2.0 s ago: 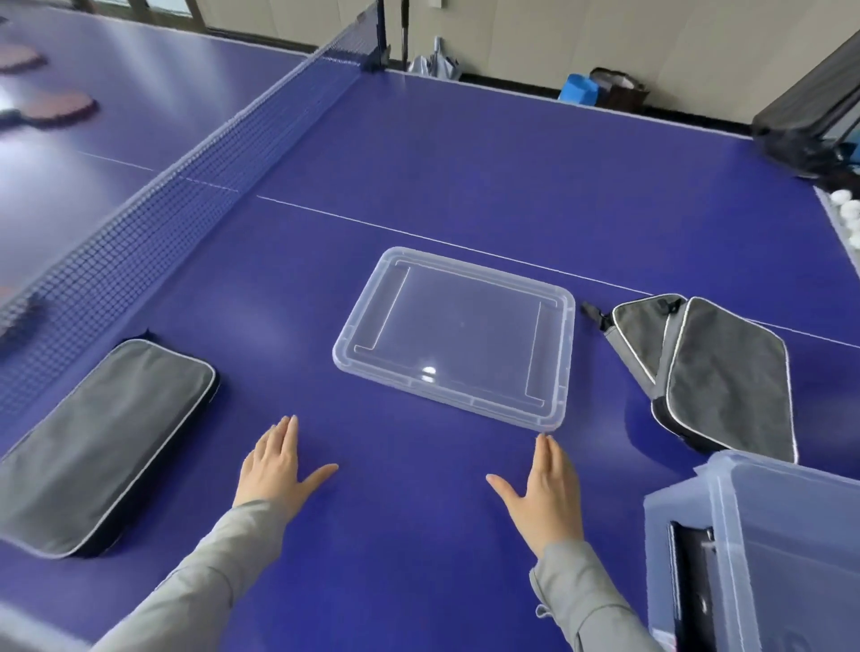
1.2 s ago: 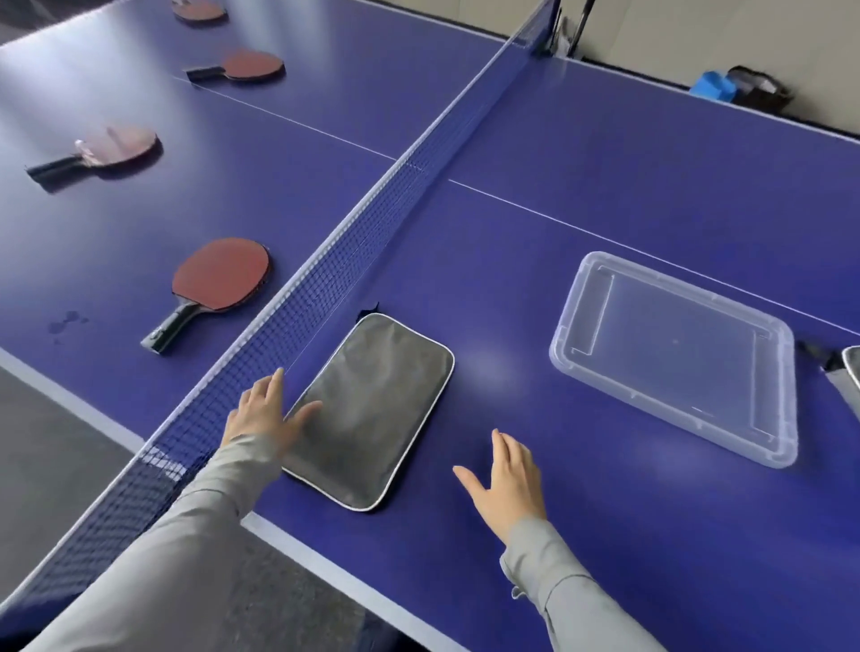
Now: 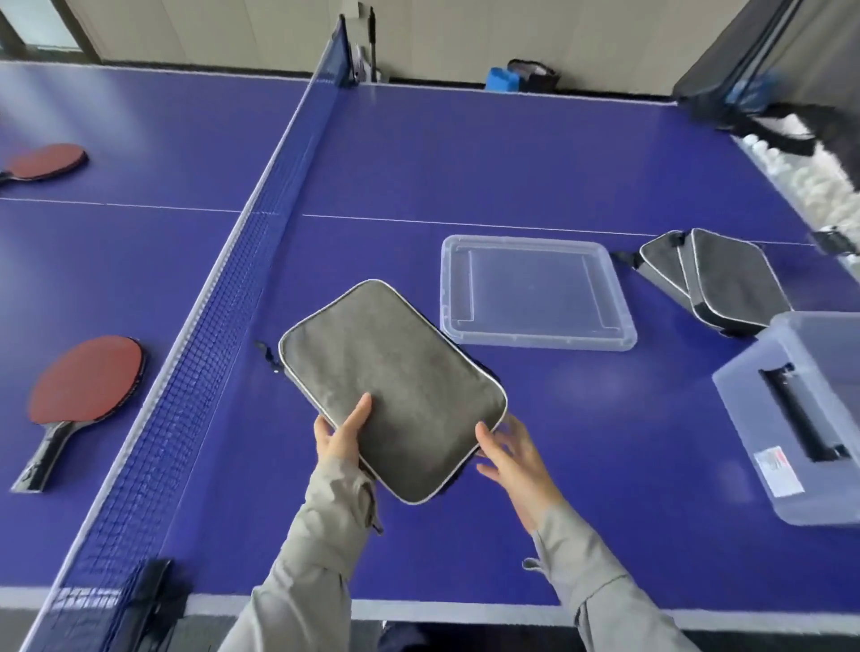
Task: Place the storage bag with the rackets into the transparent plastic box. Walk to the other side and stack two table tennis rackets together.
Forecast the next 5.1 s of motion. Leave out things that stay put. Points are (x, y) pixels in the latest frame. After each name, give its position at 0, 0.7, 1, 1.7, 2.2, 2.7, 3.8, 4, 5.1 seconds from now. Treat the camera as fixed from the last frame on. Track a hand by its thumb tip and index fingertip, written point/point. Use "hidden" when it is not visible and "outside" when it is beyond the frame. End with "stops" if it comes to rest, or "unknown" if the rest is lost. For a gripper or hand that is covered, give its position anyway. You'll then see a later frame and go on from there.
gray zippered racket bag with white piping: (392, 389) outside outside outside outside outside outside outside hidden
left hand: (372, 396)/(351, 401) (734, 452)/(697, 429) outside/(819, 411) outside outside/(816, 384) (846, 460)/(777, 421) outside (853, 420)/(783, 376) outside
right hand: (472, 426)/(478, 411) outside outside outside outside outside outside outside/(859, 353) outside

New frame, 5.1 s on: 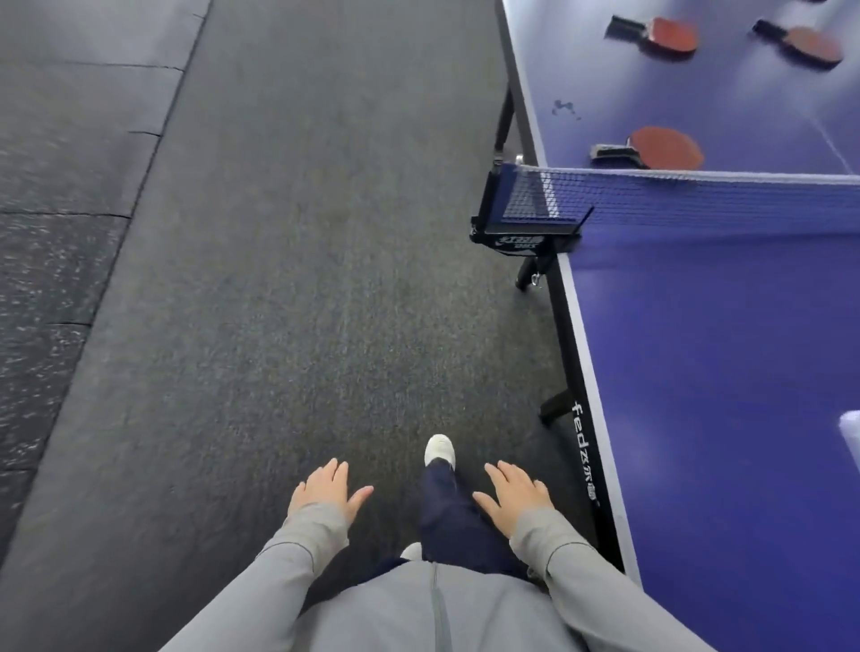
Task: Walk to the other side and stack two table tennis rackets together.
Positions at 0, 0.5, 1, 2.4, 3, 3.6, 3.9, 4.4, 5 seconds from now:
dark red racket with gray handle: (658, 149) (658, 149) (658, 149) (658, 149) (658, 149) (656, 155) (666, 136) (664, 105) (640, 65)
bright red racket with red and black handle: (666, 35) (666, 35) (666, 35) (666, 35) (666, 35) (666, 35) (666, 35) (662, 39) (618, 44)
left hand: (369, 482)/(341, 456) (366, 346)/(338, 333) (265, 249)/(248, 251) (429, 47)/(430, 49) (540, 41)/(553, 39) (570, 42)/(576, 39) (597, 23)/(601, 14) (623, 33)/(619, 30) (576, 44)/(572, 34)
right hand: (476, 489)/(487, 461) (460, 348)/(472, 339) (366, 245)/(382, 242) (471, 106)/(485, 123) (578, 112)/(589, 131) (608, 152)/(612, 167) (616, 134)/(618, 144) (613, 106)/(613, 114) (592, 63)/(594, 73)

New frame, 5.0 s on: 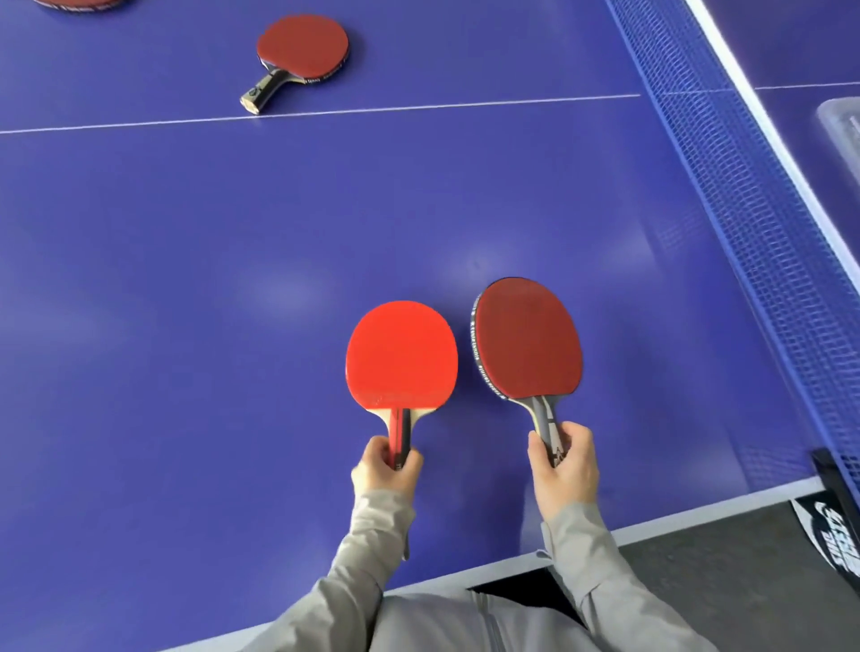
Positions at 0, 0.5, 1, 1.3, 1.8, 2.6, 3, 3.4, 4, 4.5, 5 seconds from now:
dark red racket with gray handle: (528, 347) (457, 334) (444, 340) (443, 342) (445, 345) outside outside outside outside outside outside
bright red racket with red and black handle: (400, 364) (403, 351) (398, 366) (398, 368) (404, 373) outside outside outside outside outside outside
left hand: (410, 451)/(399, 465) (447, 459)/(441, 425) (453, 479)/(453, 429) (456, 463)/(450, 427) (457, 420)/(440, 435) outside outside outside outside outside outside
right hand: (531, 436)/(553, 430) (461, 406)/(480, 403) (432, 427)/(454, 412) (475, 432)/(487, 419) (536, 504)/(559, 465) outside outside outside outside outside outside

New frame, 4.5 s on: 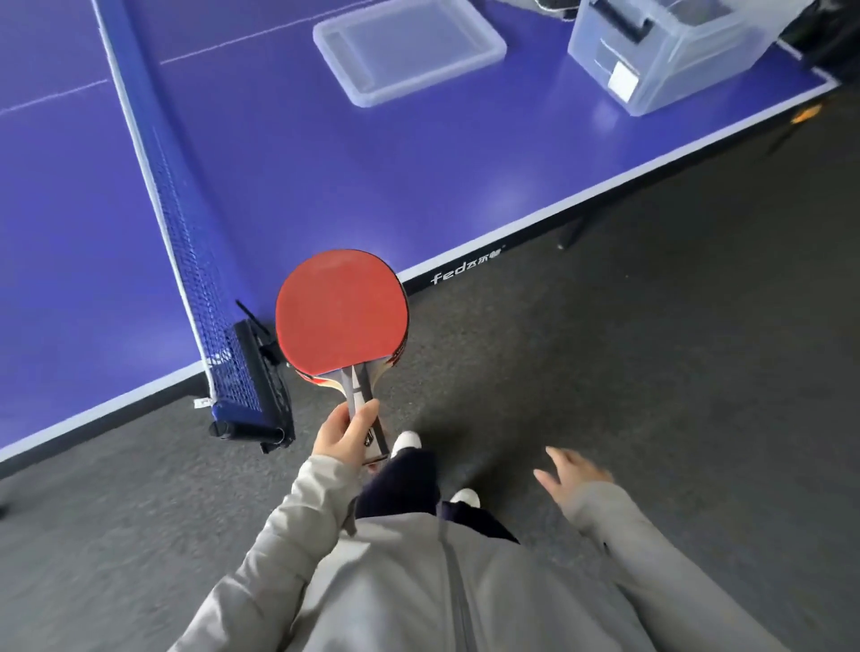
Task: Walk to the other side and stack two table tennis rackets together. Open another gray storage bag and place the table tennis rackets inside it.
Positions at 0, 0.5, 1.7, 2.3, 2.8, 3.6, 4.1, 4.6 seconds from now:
dark red racket with gray handle: (343, 321) (317, 254) (269, 249) (267, 250) (238, 254) stops
bright red racket with red and black handle: (322, 378) (297, 270) hidden hidden (279, 202) stops
left hand: (377, 399)/(376, 418) (346, 279)/(347, 298) (271, 245)/(273, 261) (281, 245)/(253, 262) (385, 172)/(339, 159) outside/(604, 6) outside outside
right hand: (538, 467)/(548, 445) (493, 326)/(501, 301) (414, 222)/(413, 185) (423, 222)/(419, 186) (505, 166)/(510, 125) (730, 36)/outside outside outside

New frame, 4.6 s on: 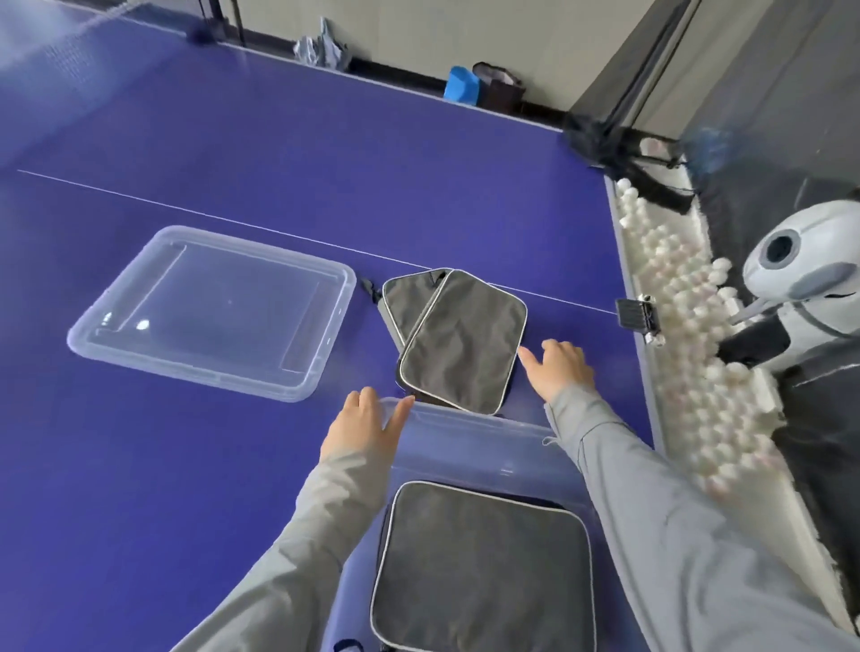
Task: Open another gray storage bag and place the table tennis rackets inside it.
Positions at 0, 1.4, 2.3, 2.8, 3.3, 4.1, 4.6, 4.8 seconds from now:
gray zippered racket bag with black lining: (464, 341) (264, 373) outside outside outside outside outside outside
left hand: (406, 396)/(375, 413) (113, 315)/(154, 321) outside outside outside outside outside outside
right hand: (524, 347)/(545, 351) (261, 367)/(296, 350) outside outside outside outside outside outside

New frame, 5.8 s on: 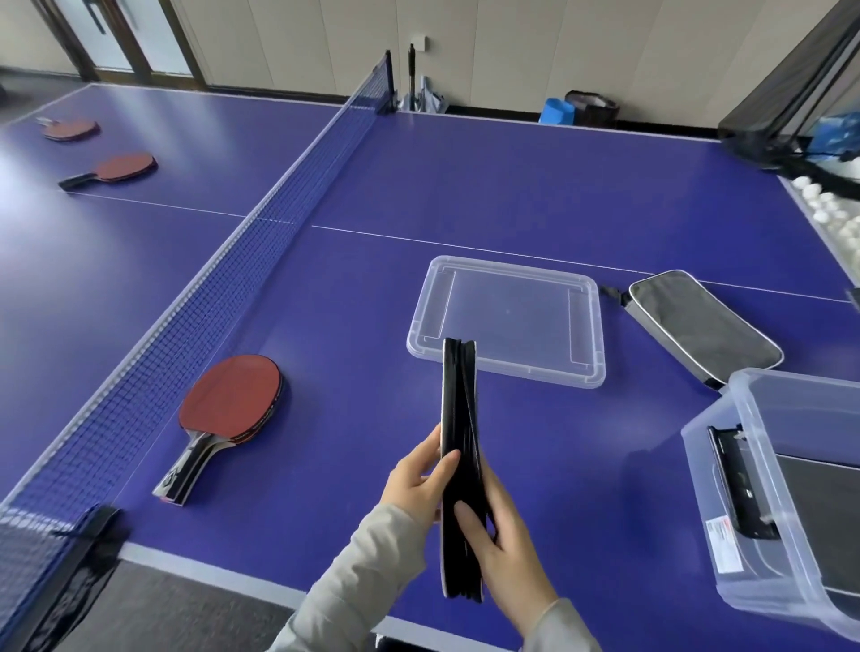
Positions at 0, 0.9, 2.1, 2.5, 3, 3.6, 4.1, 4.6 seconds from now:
gray zippered racket bag with black lining: (461, 464) (418, 480) stops
dark red racket with gray handle: (226, 406) (226, 406) (230, 407) (228, 402) (405, 420) (480, 454) (484, 458) (485, 459)
bright red racket with red and black handle: (236, 425) (236, 425) (235, 426) (240, 429) (423, 455) (494, 491) (485, 492) (483, 490)
left hand: (455, 457)/(464, 422) (321, 476)/(310, 417) (206, 476)/(187, 479) (210, 469)/(190, 479) (391, 500)/(370, 507) (484, 530)/(466, 535) (498, 531)/(471, 531) (302, 518)/(275, 519)
right hand: (455, 505)/(464, 451) (523, 533)/(549, 491) (457, 525)/(480, 480) (476, 531)/(498, 486) (511, 555)/(529, 504) (516, 565)/(533, 510) (514, 576)/(536, 512) (513, 578)/(536, 511)

